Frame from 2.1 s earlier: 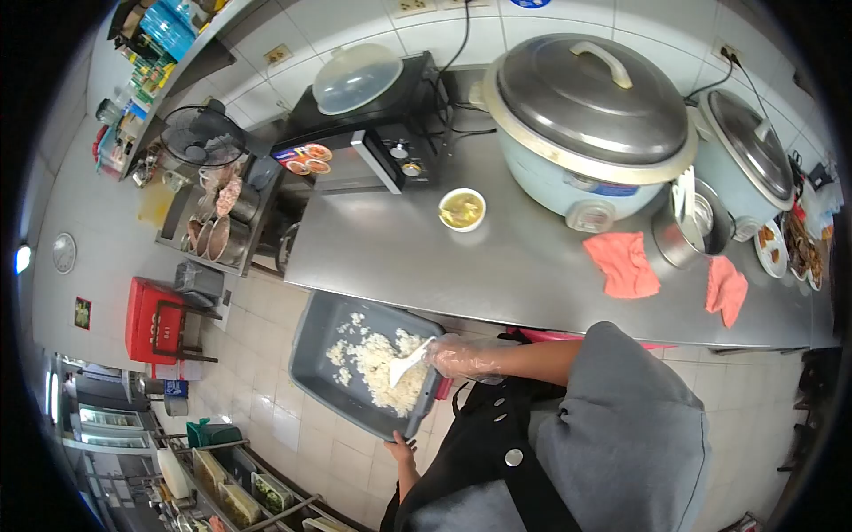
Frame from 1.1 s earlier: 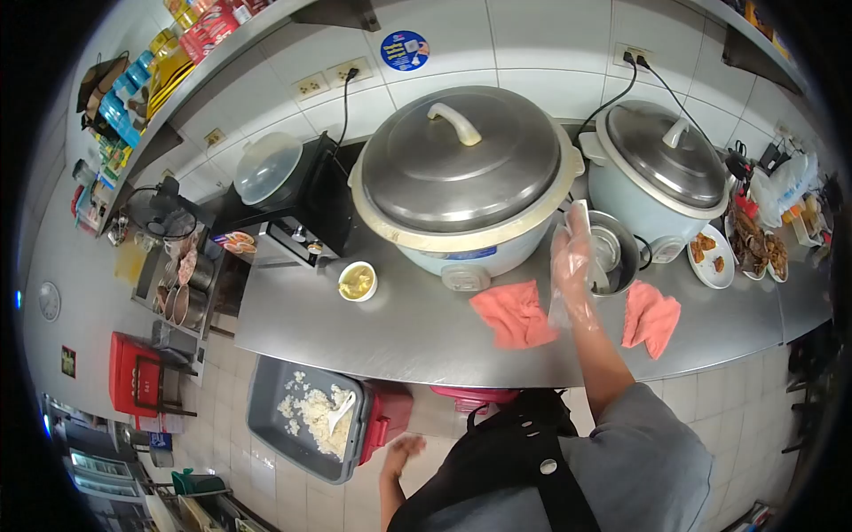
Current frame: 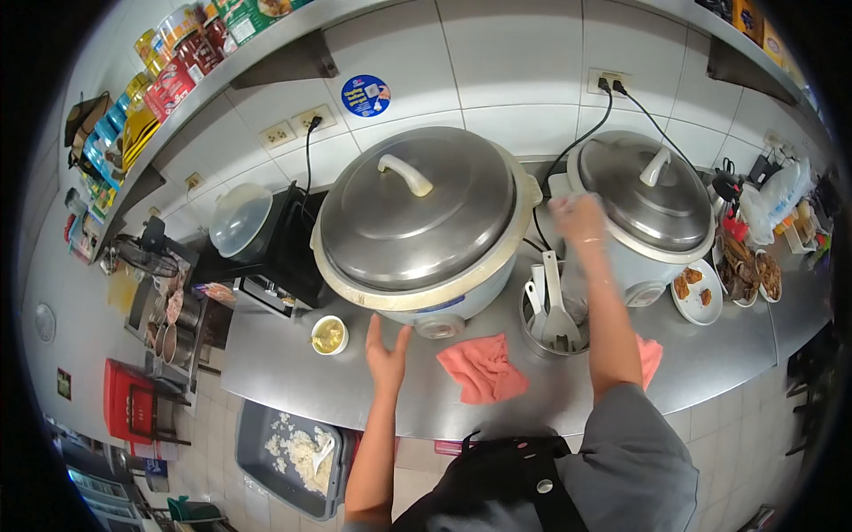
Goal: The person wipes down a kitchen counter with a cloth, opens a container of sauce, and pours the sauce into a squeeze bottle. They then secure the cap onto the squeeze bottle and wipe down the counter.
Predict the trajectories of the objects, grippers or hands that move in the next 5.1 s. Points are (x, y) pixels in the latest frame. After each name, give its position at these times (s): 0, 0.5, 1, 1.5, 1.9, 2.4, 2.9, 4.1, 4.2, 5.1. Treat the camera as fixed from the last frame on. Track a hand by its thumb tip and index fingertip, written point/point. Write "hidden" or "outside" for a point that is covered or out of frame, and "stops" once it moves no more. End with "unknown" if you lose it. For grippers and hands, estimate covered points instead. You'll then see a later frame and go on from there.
smaller steel rice cooker lid: (644, 186) (644, 184) (663, 170) (699, 209) (742, 201) (643, 196) (646, 190) stops
left hand: (405, 329)/(378, 316) (409, 413)/(399, 398) (416, 421)/(407, 407) (466, 435)/(460, 413) (463, 457)/(453, 430) (497, 444)/(451, 424) (495, 435)/(453, 423) (495, 434)/(450, 421) (495, 433)/(451, 422) (501, 435)/(448, 428)
right hand: (559, 201)/(568, 209) (656, 152)/(663, 147) (683, 136)/(691, 126) (731, 180)/(736, 169) (777, 190)/(775, 174) (649, 169)/(656, 161) (667, 179)/(671, 159) (651, 327)/(648, 307) (651, 325)/(649, 305) (673, 274)/(700, 238)

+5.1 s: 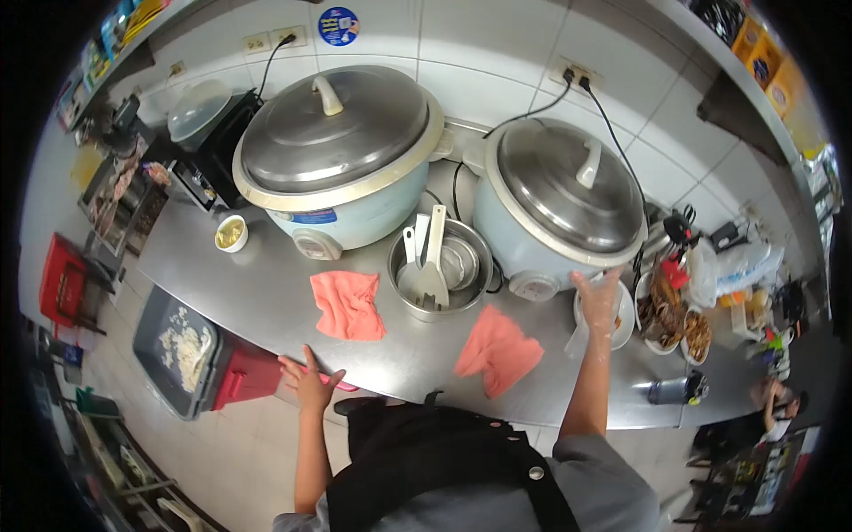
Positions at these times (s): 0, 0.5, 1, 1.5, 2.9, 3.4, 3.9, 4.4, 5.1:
pink cloth: (346, 305) (346, 305) (346, 305) (346, 305) (343, 316) (333, 319) (351, 335) (352, 331) hidden
pink cloth: (498, 351) (498, 351) (498, 351) (498, 351) (429, 358) (433, 351) stops
left hand: (346, 377)/(300, 351) (344, 373)/(287, 348) (341, 369)/(283, 354) (341, 369)/(281, 353) (350, 355)/(344, 338) (358, 353)/(341, 321) (378, 370)/(354, 341) (382, 391)/(359, 335) unknown
right hand: (572, 275)/(617, 252) (602, 275)/(616, 259) (644, 219)/(635, 218) (638, 220)/(632, 218) (403, 361)/(397, 344) (355, 360)/(345, 341) (377, 367)/(371, 356) stops

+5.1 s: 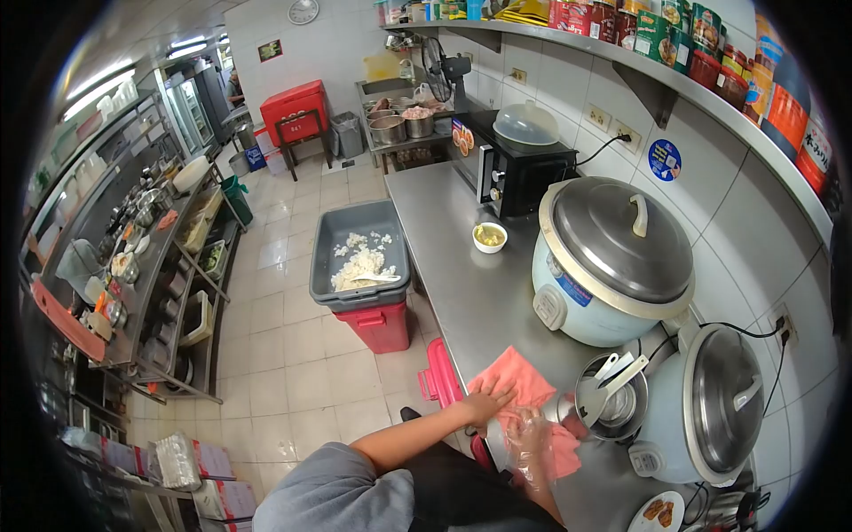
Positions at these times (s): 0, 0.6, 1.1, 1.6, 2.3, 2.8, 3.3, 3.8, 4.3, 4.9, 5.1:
pink cloth: hidden hidden (512, 383) (512, 383) (511, 382) (512, 383) (514, 385) (516, 392) (519, 418) (522, 437) (523, 441)
pink cloth: (552, 448) (553, 449) (553, 449) (553, 448) (552, 448) (552, 449) (555, 450) (564, 465) (610, 492) outside outside
right hand: (515, 419)/(517, 412) (516, 419)/(516, 412) (516, 419)/(517, 412) (516, 419)/(516, 411) (515, 419)/(515, 409) (515, 419)/(516, 410) (516, 419)/(517, 411) (538, 466)/(553, 453) (593, 484)/(604, 479) outside outside

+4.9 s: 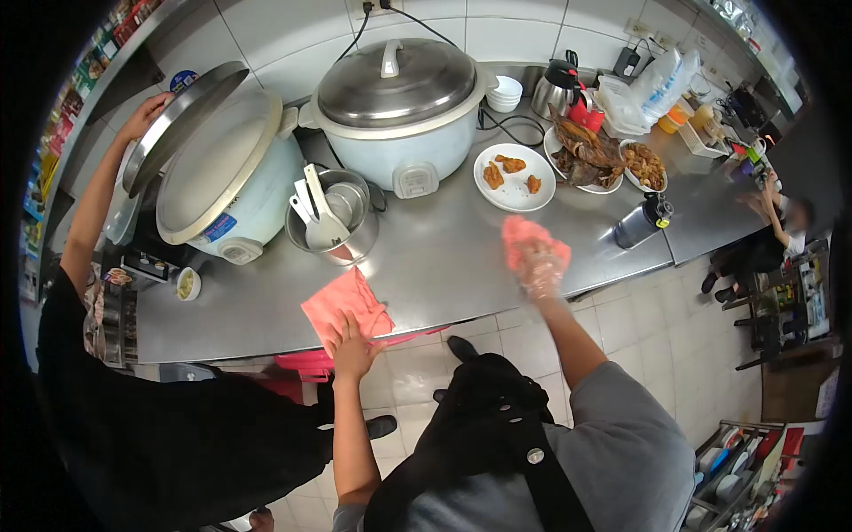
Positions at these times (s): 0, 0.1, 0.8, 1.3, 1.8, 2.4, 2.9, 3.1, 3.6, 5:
pink cloth: (342, 309) (347, 309) (355, 299) (376, 293) stops
pink cloth: (534, 249) (565, 236) (568, 224) (473, 226) (475, 237) (482, 234) (495, 244) (553, 267) (610, 272) (713, 226)
right hand: (523, 260)/(519, 247) (552, 243)/(549, 231) (552, 233)/(553, 222) (459, 240)/(454, 231) (472, 264)/(456, 250) (468, 261)/(453, 237) (482, 268)/(471, 246) (539, 294)/(531, 275) (604, 290)/(595, 269) (707, 230)/(711, 214)

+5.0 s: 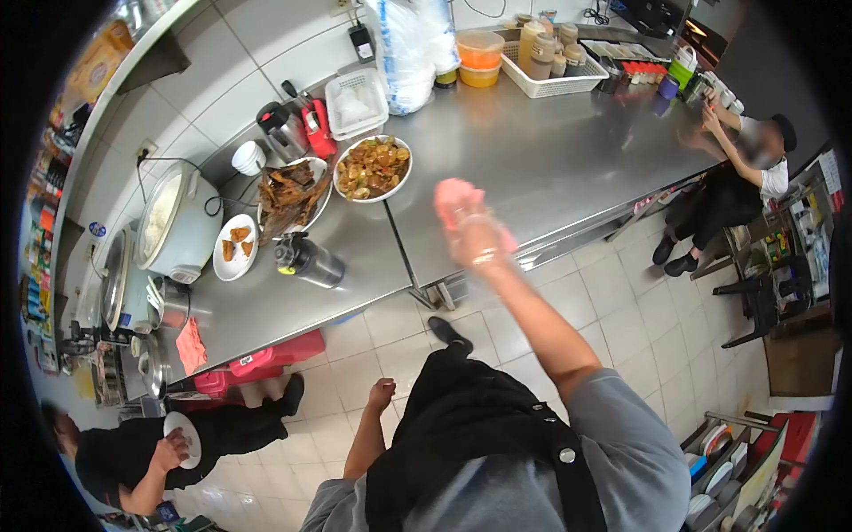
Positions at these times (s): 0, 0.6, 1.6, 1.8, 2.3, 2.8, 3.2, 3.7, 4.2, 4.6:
pink cloth: (469, 215) (617, 168) (627, 96) (666, 121) (610, 153) (620, 194) (624, 199) (645, 166) (597, 150) (568, 132)
left hand: (395, 382)/(392, 381) (417, 334)/(416, 334) (536, 330)/(528, 333) (537, 335)/(529, 336) (597, 380)/(589, 383) (625, 385)/(618, 389) (629, 339)/(623, 343) (640, 325)/(636, 329) (656, 315)/(653, 317) (649, 324)/(645, 328)
right hand: (457, 226)/(455, 199) (601, 173)/(609, 153) (622, 88)/(623, 86) (662, 115)/(659, 107) (598, 160)/(589, 144) (620, 207)/(607, 195) (634, 204)/(623, 200) (643, 149)/(625, 143) (604, 165)/(592, 158) (575, 140)/(560, 133)

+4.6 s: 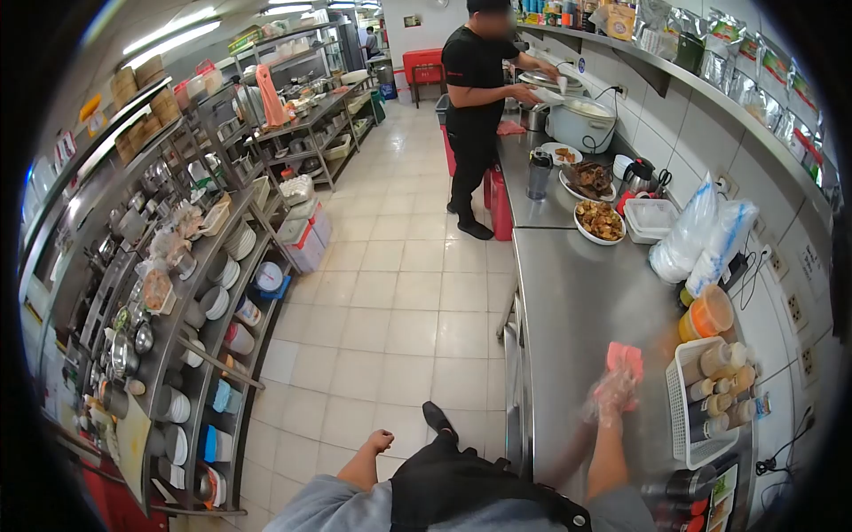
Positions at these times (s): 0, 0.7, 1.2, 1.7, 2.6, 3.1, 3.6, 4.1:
pink cloth: (622, 371) (589, 400) (617, 389) (618, 388) (617, 391) (611, 392) (586, 396) (529, 414)
left hand: (396, 436)/(395, 436) (420, 399)/(416, 397) (420, 450)/(426, 448) (402, 466)/(401, 464) (370, 504)/(373, 499) (376, 503)/(379, 496) (358, 492)/(363, 491) (490, 418)/(491, 387)
right hand: (612, 379)/(620, 359) (579, 407)/(586, 386) (611, 388)/(619, 372) (610, 388)/(620, 370) (611, 389)/(621, 371) (604, 394)/(613, 378) (586, 387)/(592, 372) (524, 410)/(527, 394)

